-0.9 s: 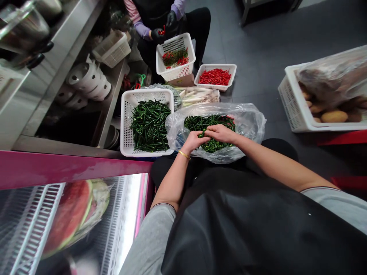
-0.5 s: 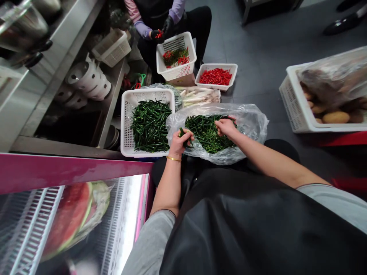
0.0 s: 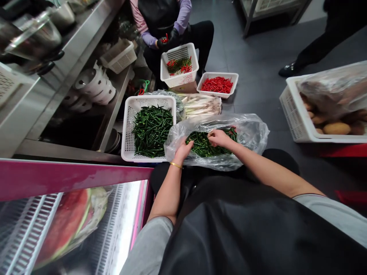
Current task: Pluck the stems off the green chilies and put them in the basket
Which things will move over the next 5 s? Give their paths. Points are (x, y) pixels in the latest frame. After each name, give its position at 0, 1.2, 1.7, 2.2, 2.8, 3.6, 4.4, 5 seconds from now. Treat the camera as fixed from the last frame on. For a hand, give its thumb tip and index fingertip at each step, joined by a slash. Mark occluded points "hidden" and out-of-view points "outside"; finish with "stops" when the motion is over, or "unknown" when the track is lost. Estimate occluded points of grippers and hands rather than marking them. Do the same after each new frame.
bunch of green chilies: hidden hidden hidden hidden hidden (195, 154) (194, 154) (195, 169)
right hand: (208, 140)/(207, 140) (211, 134)/(208, 124) (199, 132)/(198, 128) unknown

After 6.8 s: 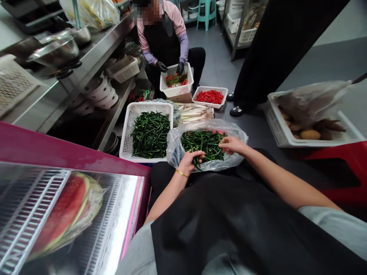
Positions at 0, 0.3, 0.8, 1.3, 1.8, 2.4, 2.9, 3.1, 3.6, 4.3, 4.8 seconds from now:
bunch of green chilies: (197, 160) (200, 164) (194, 161) (197, 151) (206, 167) (193, 165) (199, 157) (199, 157) (197, 163) (189, 162) (188, 157)
left hand: (203, 152)/(201, 154) (208, 161)/(206, 161) (201, 158)/(200, 156) (204, 155)/(202, 151) (212, 175)/(211, 169) (201, 163)/(199, 160) (207, 157)/(202, 152) (207, 157)/(203, 154) (202, 157)/(201, 156) (191, 157)/(193, 155) (193, 153)/(193, 146)
right hand: (217, 146)/(220, 147) (205, 157)/(209, 161) (205, 143)/(206, 140) (223, 148)/(223, 152) (215, 171)/(220, 175) (202, 145)/(202, 142) (210, 145)/(213, 147) (205, 150)/(206, 151) (210, 154)/(212, 152) (211, 153)/(213, 155) (201, 149)/(205, 151)

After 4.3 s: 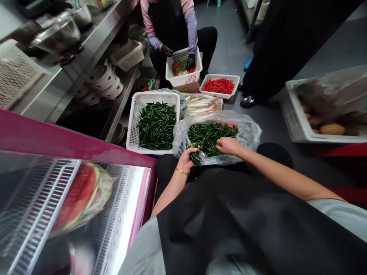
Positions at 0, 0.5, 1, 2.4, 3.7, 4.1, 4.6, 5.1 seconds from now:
bunch of green chilies: (195, 155) (194, 150) (204, 147) (203, 153) (199, 154) (199, 145) (180, 139) hidden
left hand: (198, 150)/(199, 148) (199, 146)/(199, 138) (211, 149)/(208, 142) (207, 144)/(207, 145) (203, 149)/(202, 148) (207, 145)/(207, 141) (184, 135)/(180, 131) (130, 101)/(126, 100)
right hand: (217, 146)/(220, 148) (207, 141)/(211, 143) (221, 148)/(224, 150) (211, 153)/(212, 152) (213, 140)/(216, 142) (218, 130)/(222, 134) (217, 143)/(222, 144) (220, 159)/(221, 161)

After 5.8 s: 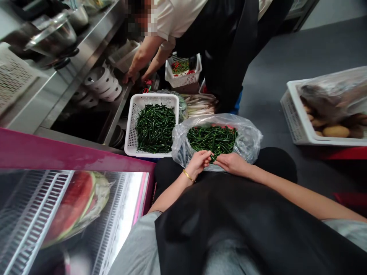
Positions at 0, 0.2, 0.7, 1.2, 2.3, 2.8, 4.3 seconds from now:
bunch of green chilies: (211, 158) (211, 159) (196, 153) hidden (196, 151) (210, 159) (201, 148)
left hand: (213, 152)/(213, 156) (211, 152)/(212, 156) (201, 150)/(199, 153) (203, 142)/(204, 141) (203, 145)/(202, 149) (219, 165)/(219, 167) (211, 150)/(208, 148)
right hand: (216, 162)/(221, 166) (212, 166)/(218, 169) (217, 136)/(215, 135) (223, 136)/(221, 137) (217, 144)/(219, 145) (212, 159)/(216, 160) (213, 140)/(216, 143)

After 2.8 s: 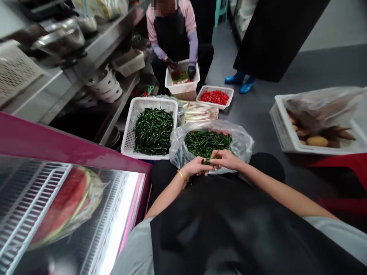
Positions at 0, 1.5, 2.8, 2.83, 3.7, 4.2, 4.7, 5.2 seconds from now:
bunch of green chilies: (206, 162) (198, 151) (191, 159) (191, 159) (201, 160) (200, 157) (190, 160) (191, 159)
left hand: (215, 168)/(215, 170) (207, 154)/(205, 151) (197, 151)/(196, 152) (197, 151)/(196, 153) (208, 150)/(207, 155) (202, 148)/(202, 152) (194, 155)/(195, 152) (198, 152)/(197, 155)
right hand: (208, 161)/(212, 163) (209, 144)/(212, 147) (210, 156)/(215, 158) (211, 155)/(216, 157) (210, 167)/(212, 168) (203, 161)/(203, 162) (206, 146)/(209, 147) (206, 148)/(210, 147)

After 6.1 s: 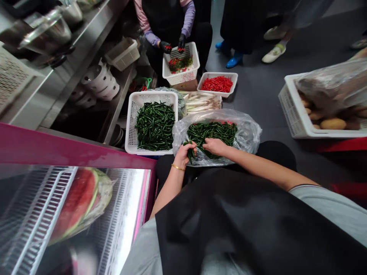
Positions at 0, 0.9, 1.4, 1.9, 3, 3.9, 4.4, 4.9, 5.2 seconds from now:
bunch of green chilies: (190, 150) (195, 154) (196, 148) (201, 149) (191, 149) (192, 148) (202, 153) (187, 151) (197, 150)
left hand: (195, 146)/(195, 145) (201, 153)/(202, 150) (202, 140)/(201, 142) (205, 142)/(203, 143) (198, 143)/(197, 144) (200, 142)/(198, 143) (209, 155)/(205, 152) (193, 148)/(193, 144) (202, 146)/(202, 144)
right hand: (206, 147)/(205, 147) (208, 145)/(209, 141) (205, 139)/(202, 138) (208, 145)/(209, 146) (210, 135)/(213, 136) (211, 136)/(212, 138) (210, 150)/(213, 155) (207, 140)/(209, 140) (211, 147)/(210, 148)

